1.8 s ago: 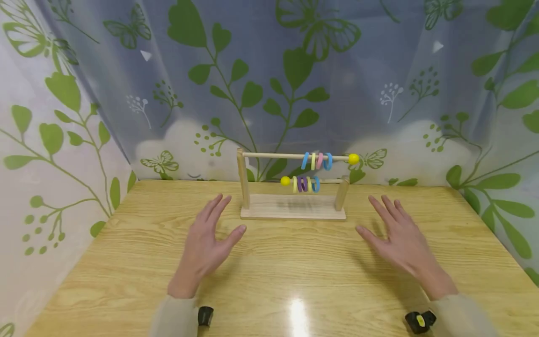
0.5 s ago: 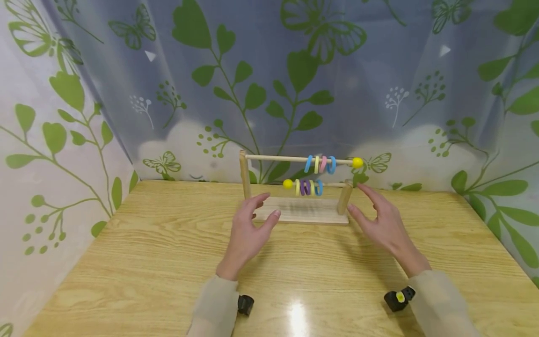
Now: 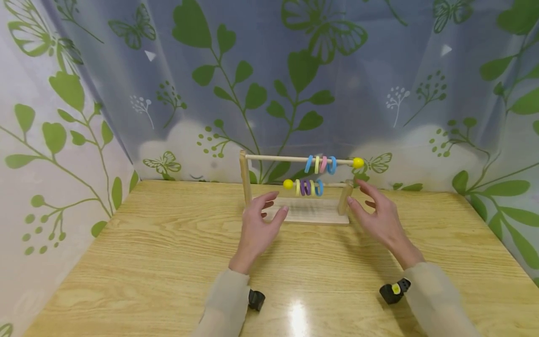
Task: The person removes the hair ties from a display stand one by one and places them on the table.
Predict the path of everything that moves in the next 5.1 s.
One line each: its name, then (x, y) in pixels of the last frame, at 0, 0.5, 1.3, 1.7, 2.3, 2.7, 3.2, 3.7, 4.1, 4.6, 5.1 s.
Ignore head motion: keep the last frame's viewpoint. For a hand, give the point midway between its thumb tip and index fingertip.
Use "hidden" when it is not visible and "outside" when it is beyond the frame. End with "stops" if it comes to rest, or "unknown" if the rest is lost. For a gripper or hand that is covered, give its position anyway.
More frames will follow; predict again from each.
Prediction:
yellow hair tie: (298, 187) (298, 187) (298, 187) (298, 187) (298, 187) (297, 187) (296, 186) (293, 185) (290, 184) (285, 184) (280, 185)
left hand: (282, 199) (292, 195) (295, 194) (296, 192) (296, 192) (297, 192) (295, 191) (293, 190) (291, 190) (287, 189) (281, 189)

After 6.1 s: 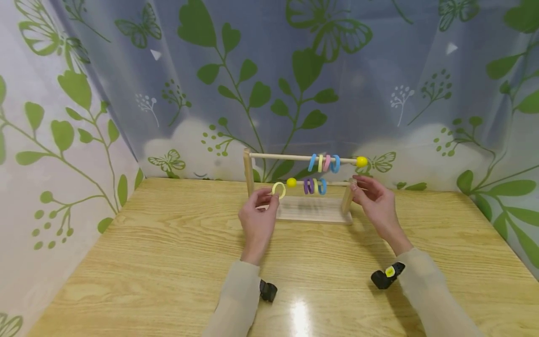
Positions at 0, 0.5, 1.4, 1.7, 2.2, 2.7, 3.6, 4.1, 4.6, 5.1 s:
yellow hair tie: (279, 191) (278, 198) (275, 211) (275, 214) (269, 220) (266, 226) (263, 231) stops
left hand: (275, 192) (273, 198) (270, 208) (269, 210) (264, 214) (261, 219) (258, 224) (261, 221) (270, 209) (279, 201)

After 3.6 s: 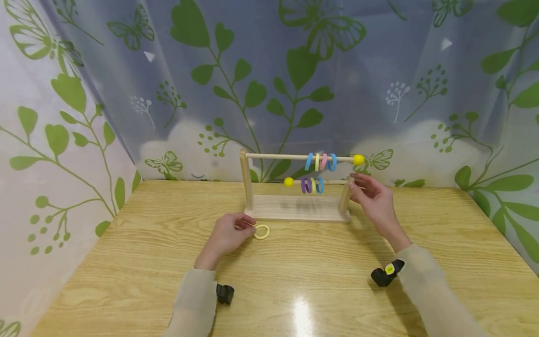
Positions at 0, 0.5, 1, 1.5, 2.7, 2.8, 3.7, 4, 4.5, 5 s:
left hand: (256, 224) (259, 221) (267, 209) (276, 201) (290, 196) (292, 195) (301, 189) stops

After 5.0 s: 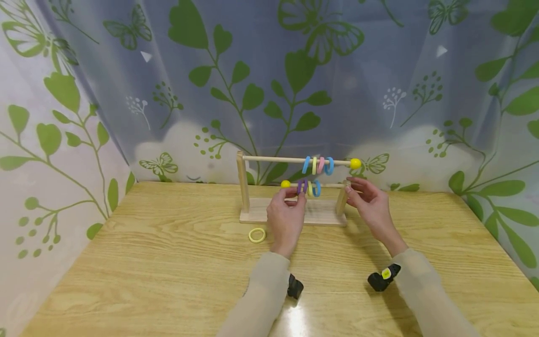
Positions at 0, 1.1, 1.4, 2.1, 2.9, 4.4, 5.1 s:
purple hair tie: (300, 188) (296, 188) (294, 187) (288, 187) (283, 187) (274, 193) (275, 203)
left hand: (300, 190) (295, 189) (294, 189) (289, 188) (282, 187) (270, 192) (270, 199)

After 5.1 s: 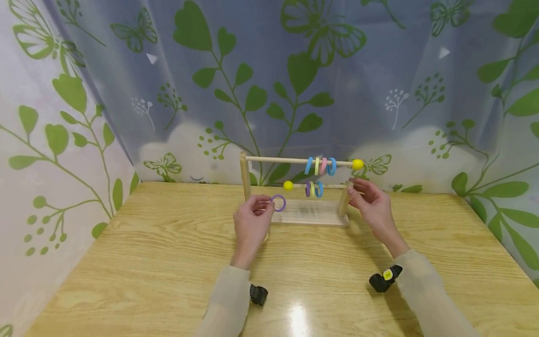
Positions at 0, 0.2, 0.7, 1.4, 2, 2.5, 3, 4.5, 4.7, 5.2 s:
purple hair tie: (278, 203) (279, 206) (279, 213) (279, 221) (278, 227) (277, 232) stops
left hand: (273, 199) (273, 201) (273, 207) (273, 215) (274, 220) (275, 224) (274, 224) (285, 204) (288, 202) (297, 198)

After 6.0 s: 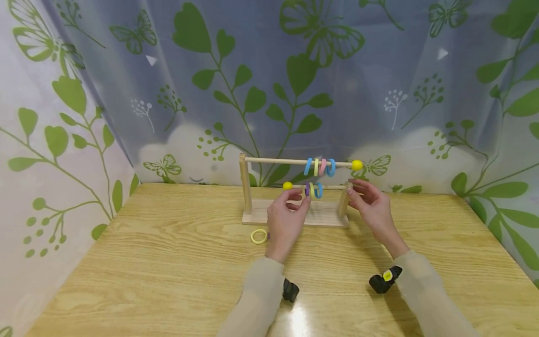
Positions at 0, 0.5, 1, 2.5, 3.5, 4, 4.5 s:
purple hair tie: (307, 190) (308, 190) (307, 189) (299, 189) (290, 188) (285, 189) (279, 189)
left hand: (305, 193) (307, 193) (308, 193) (301, 190) (292, 190) (288, 190) (282, 190)

